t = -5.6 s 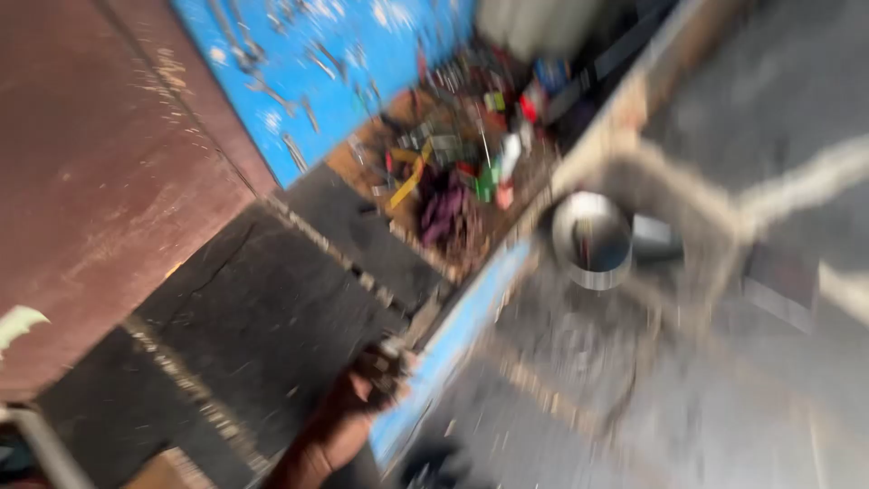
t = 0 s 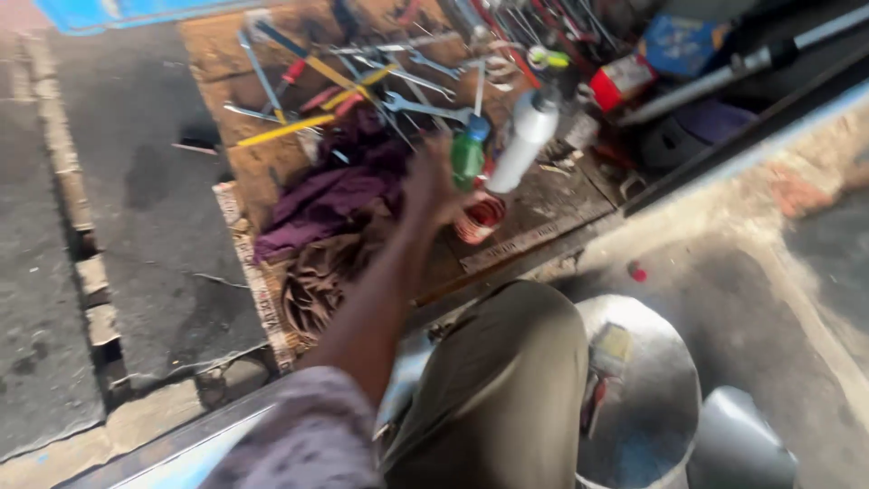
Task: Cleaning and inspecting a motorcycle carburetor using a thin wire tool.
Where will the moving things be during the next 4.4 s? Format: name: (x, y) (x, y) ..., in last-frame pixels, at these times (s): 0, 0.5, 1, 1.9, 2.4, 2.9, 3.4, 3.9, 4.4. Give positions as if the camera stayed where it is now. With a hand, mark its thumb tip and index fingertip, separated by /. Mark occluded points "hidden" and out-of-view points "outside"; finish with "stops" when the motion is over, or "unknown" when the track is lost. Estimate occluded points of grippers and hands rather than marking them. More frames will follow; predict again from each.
green plastic bottle: (468, 153) (372, 184) hidden hidden outside outside outside hidden hidden
grey plastic oil bottle: (524, 139) (524, 139) (524, 139) (524, 139) (629, 246) (763, 384) hidden hidden hidden
left hand: (475, 189)/(438, 127) (380, 173)/(332, 175) unknown

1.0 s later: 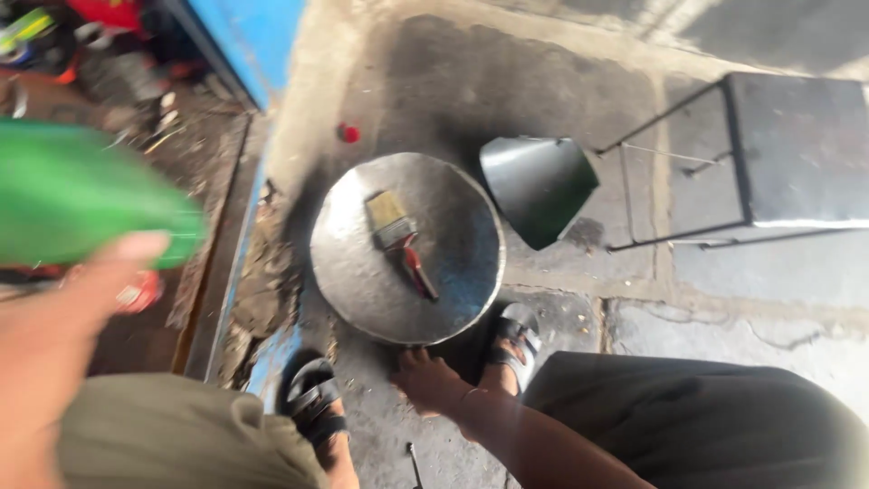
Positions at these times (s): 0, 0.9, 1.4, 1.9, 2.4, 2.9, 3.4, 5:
grey plastic oil bottle: (4, 158) (4, 158) (205, 153) (407, 147) hidden hidden hidden hidden
small red open tub: (105, 264) (105, 264) (105, 264) (105, 264) (105, 264) (105, 264) (105, 264) (133, 111)
right hand: (416, 404)/(392, 378) (532, 217)/(557, 199) (643, 303)/(689, 347) (597, 296)/(611, 289) (601, 277)/(610, 264) (505, 246)/(499, 229) (324, 232)/(312, 197) (36, 161)/(38, 152)

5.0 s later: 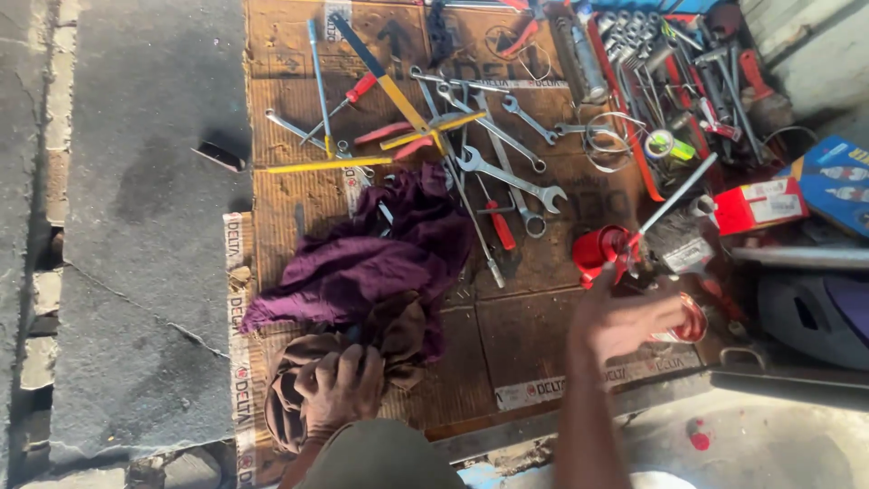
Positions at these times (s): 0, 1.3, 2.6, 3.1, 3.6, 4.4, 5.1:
dirty metal carburetor: hidden hidden hidden hidden hidden (454, 426) (471, 433)
small red open tub: (679, 319) (666, 357) stops
purple and brown rags: (360, 292) (360, 292) (354, 264) (72, 293) (112, 321) (185, 348) (185, 348)
red-handled screwdriver: (498, 221) hidden hidden hidden hidden (499, 425) hidden

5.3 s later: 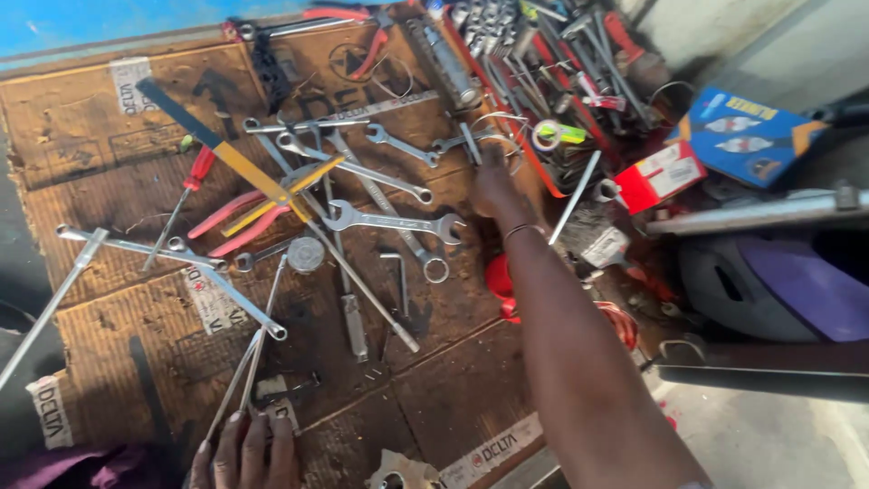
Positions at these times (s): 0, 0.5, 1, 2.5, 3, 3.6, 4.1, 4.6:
dirty metal carburetor: (402, 474) (402, 474) (402, 474) outside hidden hidden outside outside
thin metal wire tool: (471, 144) (482, 157) outside hidden hidden outside outside outside
left hand: (281, 436)/(274, 418) (287, 426)/(281, 403) (283, 434)/(274, 412) outside unknown
right hand: (468, 187)/(488, 149) (477, 201)/(486, 175) outside outside outside outside outside outside

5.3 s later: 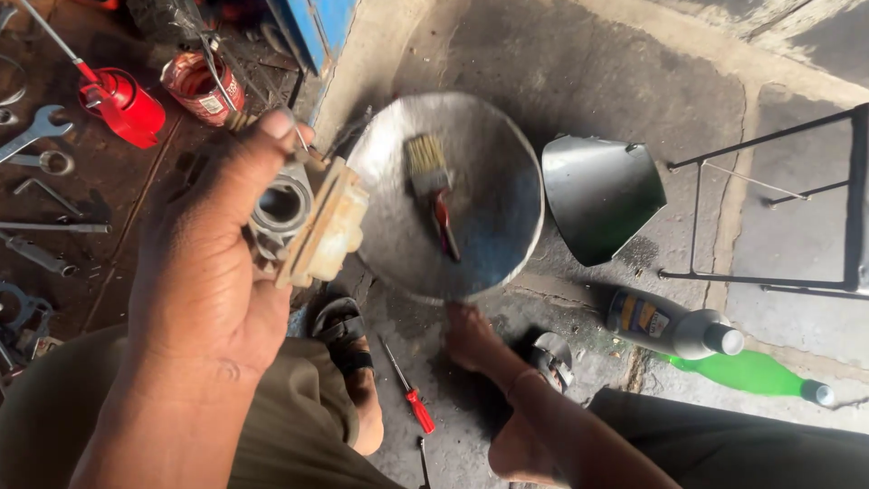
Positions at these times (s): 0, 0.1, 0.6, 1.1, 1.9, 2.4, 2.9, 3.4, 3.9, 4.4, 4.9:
dirty metal carburetor: (301, 217) (305, 216) (461, 302) outside (576, 414) (547, 299) (577, 279) (567, 292) (589, 311) (607, 320) (586, 325)
thin metal wire tool: (224, 88) (226, 84) (515, 194) (596, 306) (712, 468) (617, 335) (619, 336) (622, 338) (641, 351) (659, 363) hidden
round metal basin: (441, 197) (438, 176) (446, 161) stops
left hand: (267, 126)/(278, 129) (276, 135)/(281, 128) (493, 263)/(493, 257) outside/(602, 479) (588, 416)/(573, 351) (565, 283)/(532, 246) (576, 251)/(569, 212) (610, 283)/(560, 254) (631, 297)/(579, 273) (655, 315)/(594, 283) (633, 322)/(576, 292)
right hand: (444, 338)/(448, 306) (450, 312)/(450, 279) (526, 255)/(530, 184) outside/(640, 462) (749, 469)/(686, 461) (617, 356)/(609, 328) (633, 351)/(630, 326) (632, 356)/(641, 347) (643, 376)/(654, 372) (659, 387)/(667, 380) (648, 372)/(646, 378)

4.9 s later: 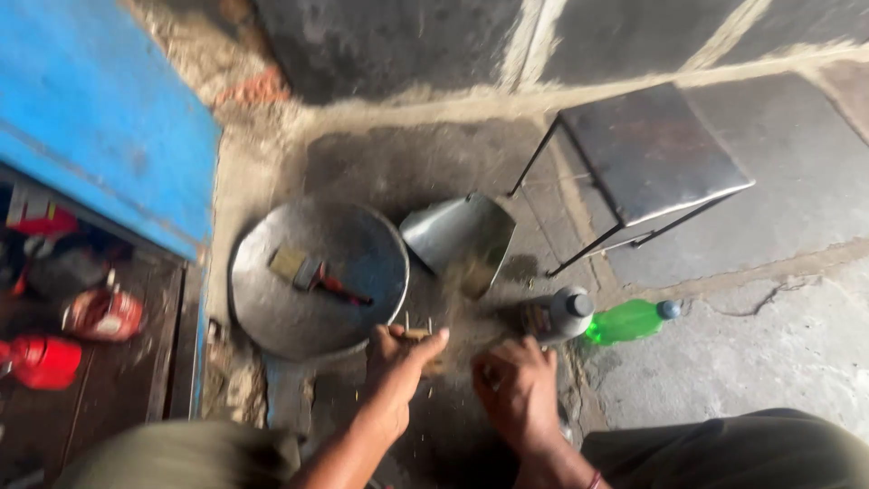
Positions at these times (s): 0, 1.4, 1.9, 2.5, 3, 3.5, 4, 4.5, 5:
dirty metal carburetor: (421, 350) (402, 363) (412, 330) (411, 310) (410, 318) (416, 328) (421, 330) (419, 322) (419, 331)
thin metal wire tool: hidden hidden hidden hidden (506, 325) (453, 326) (454, 321) (455, 316) (512, 328)
left hand: (444, 332)/(410, 330) (423, 350)/(396, 338) (415, 305)/(401, 303) (422, 275)/(419, 285) (425, 285)/(422, 304) (433, 296)/(425, 316) (438, 299)/(430, 317) (432, 287)/(431, 307) (438, 295)/(427, 315)

